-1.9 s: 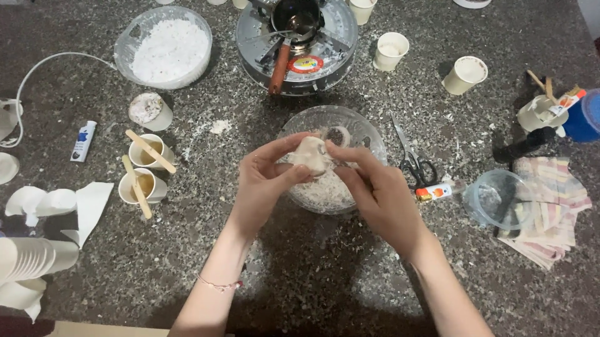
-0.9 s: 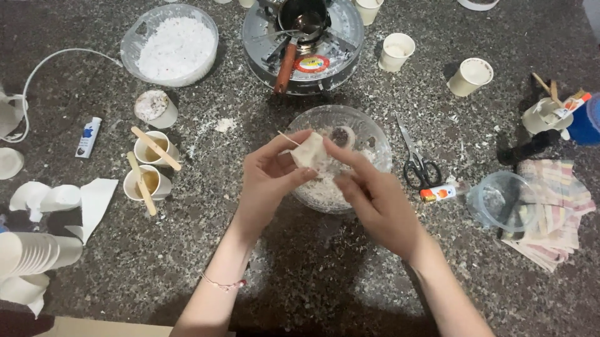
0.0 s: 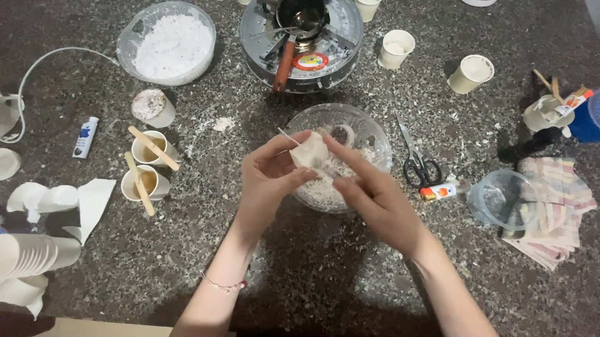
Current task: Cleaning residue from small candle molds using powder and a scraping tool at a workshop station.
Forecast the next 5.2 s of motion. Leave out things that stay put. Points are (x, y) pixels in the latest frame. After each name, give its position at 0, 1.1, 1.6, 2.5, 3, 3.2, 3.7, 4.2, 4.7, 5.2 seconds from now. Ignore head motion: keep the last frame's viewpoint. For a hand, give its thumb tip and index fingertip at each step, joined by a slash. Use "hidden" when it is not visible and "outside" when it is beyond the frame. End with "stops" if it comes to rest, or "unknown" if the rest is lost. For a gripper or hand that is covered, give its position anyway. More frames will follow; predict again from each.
small white wax candle with wick: (309, 152) (309, 151) (312, 154) (313, 154) (315, 156) (311, 154) (315, 154) (315, 157) (314, 156) (317, 140)
thin metal scraping tool: (326, 174) (324, 173) (335, 165) (340, 159) (342, 159) (330, 174) (332, 170) (340, 159) (334, 161) (337, 141)
right hand: (341, 180)/(326, 142) (336, 185)/(324, 140) (341, 174)/(325, 144) (340, 167)/(327, 143) (344, 169)/(328, 148) (336, 179)/(323, 138) (341, 180)/(325, 144) (344, 171)/(328, 150) (341, 174)/(325, 150) (339, 150)/(325, 136)

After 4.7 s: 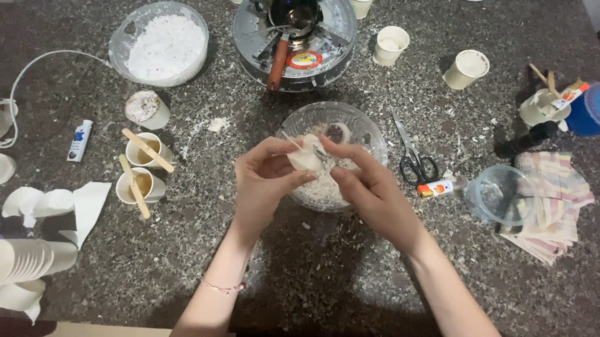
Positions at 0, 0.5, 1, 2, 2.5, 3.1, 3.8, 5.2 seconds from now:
small white wax candle with wick: (307, 154) (309, 138) (308, 136) (309, 141) (309, 144) (311, 147) stops
thin metal scraping tool: (326, 159) (329, 139) (326, 159) (326, 166) (328, 166) (332, 158) (330, 158) (326, 162)
left hand: (314, 176)/(300, 154) (318, 163)/(304, 138) (315, 160)/(308, 120) (316, 166)/(308, 125) (316, 168)/(308, 128) (317, 172)/(310, 129) (317, 174)/(310, 131) (316, 175)/(308, 133)
right hand: (334, 171)/(317, 149) (331, 148)/(317, 134) (334, 170)/(322, 124) (337, 175)/(321, 126) (340, 174)/(320, 131) (340, 169)/(323, 139) (338, 171)/(322, 142) (338, 175)/(321, 144)

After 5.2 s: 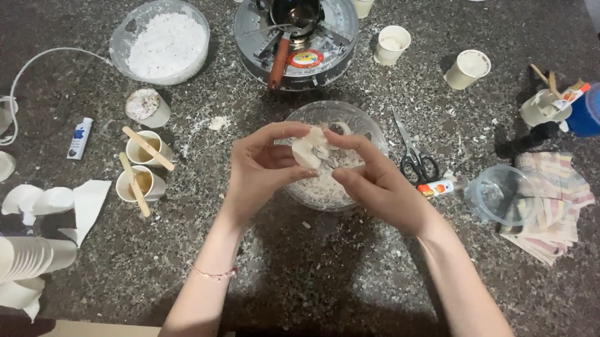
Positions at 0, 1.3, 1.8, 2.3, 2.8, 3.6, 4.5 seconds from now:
small white wax candle with wick: (310, 148) (311, 132) (309, 132) (308, 138) (306, 140) (310, 146) (309, 144)
thin metal scraping tool: (327, 161) (329, 158) (339, 158) (337, 158) (330, 159) (337, 151) (334, 159)
left hand: (317, 174)/(309, 132) (316, 160)/(311, 108) (313, 157)/(309, 116) (307, 154)/(305, 123) (308, 158)/(303, 120) (312, 163)/(306, 131) (316, 168)/(304, 127)
right hand: (339, 174)/(322, 143) (339, 168)/(324, 125) (346, 170)/(325, 133) (342, 168)/(327, 126) (340, 173)/(324, 131) (343, 160)/(327, 143) (341, 169)/(323, 134)

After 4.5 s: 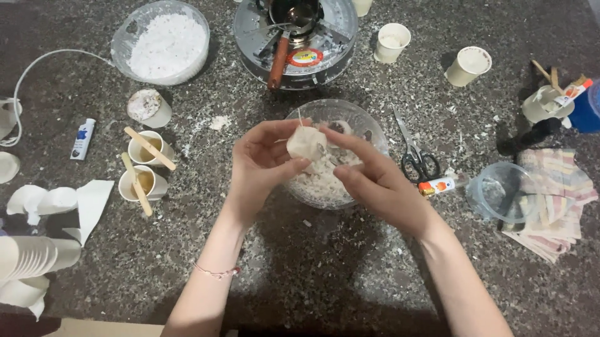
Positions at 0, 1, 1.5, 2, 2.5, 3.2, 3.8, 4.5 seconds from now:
left hand: (313, 167)/(301, 126) (314, 173)/(302, 131) (308, 165)/(299, 131) (315, 165)/(308, 135) (310, 156)/(304, 126) stops

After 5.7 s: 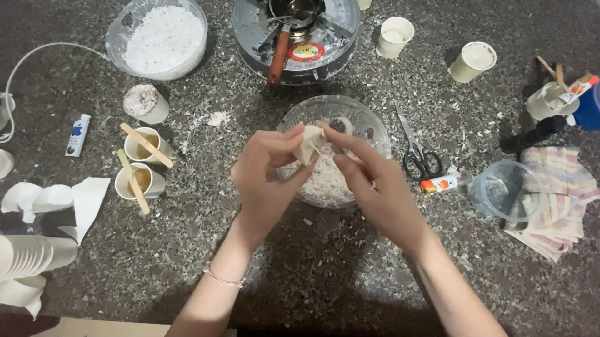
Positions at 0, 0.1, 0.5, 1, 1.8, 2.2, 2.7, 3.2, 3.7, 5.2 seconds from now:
small white wax candle with wick: (310, 143) (310, 137) (304, 130) (310, 137) (306, 138) (313, 144) (313, 142) (311, 141) (309, 140) (312, 145)
thin metal scraping tool: (333, 151) (335, 150) (332, 154) (337, 151) (328, 164) (336, 153) (339, 152) (337, 163) (343, 157) hidden
left hand: (317, 160)/(303, 145) (309, 153)/(305, 145) (311, 146)/(301, 106) (314, 157)/(305, 125) (311, 153)/(303, 128) (317, 160)/(308, 133) (321, 160)/(311, 133) (317, 160)/(305, 134) (315, 160)/(303, 128) (323, 161)/(305, 136)
right hand: (336, 162)/(325, 133) (337, 160)/(326, 130) (334, 164)/(323, 121) (341, 161)/(323, 128) (337, 175)/(322, 127) (342, 161)/(327, 141) (347, 162)/(327, 135) (344, 171)/(325, 133) (347, 167)/(328, 139) (388, 161)/(355, 130)

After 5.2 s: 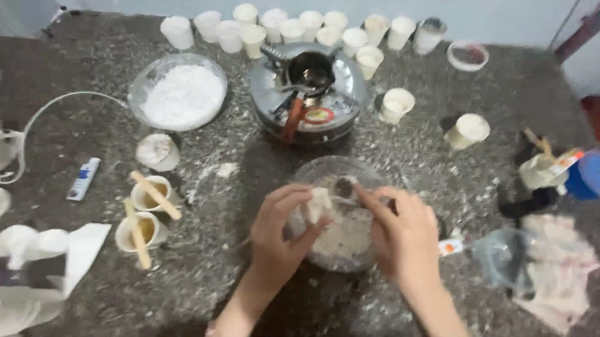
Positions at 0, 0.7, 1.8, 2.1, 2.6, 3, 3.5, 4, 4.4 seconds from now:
small white wax candle with wick: (318, 205) (318, 204) (323, 209) (324, 212) (326, 215) (327, 214) (328, 224) stops
thin metal scraping tool: hidden (349, 219) (352, 207) (347, 219) (344, 221) (343, 219) (343, 223) (337, 229) (341, 230)
left hand: (328, 220)/(312, 196) (328, 217)/(315, 195) (331, 226)/(320, 188) (329, 224)/(323, 197) (332, 226)/(323, 205) (334, 229)/(323, 207) (331, 239)/(315, 230) (328, 239)/(310, 220) (332, 240)/(317, 226)
right hand: (390, 220)/(358, 189) (361, 224)/(346, 211) (364, 227)/(361, 209) (365, 234)/(353, 211) (358, 233)/(347, 207) (353, 231)/(346, 208) (353, 229)/(343, 214) (349, 241)/(338, 209) (348, 239)/(341, 213)

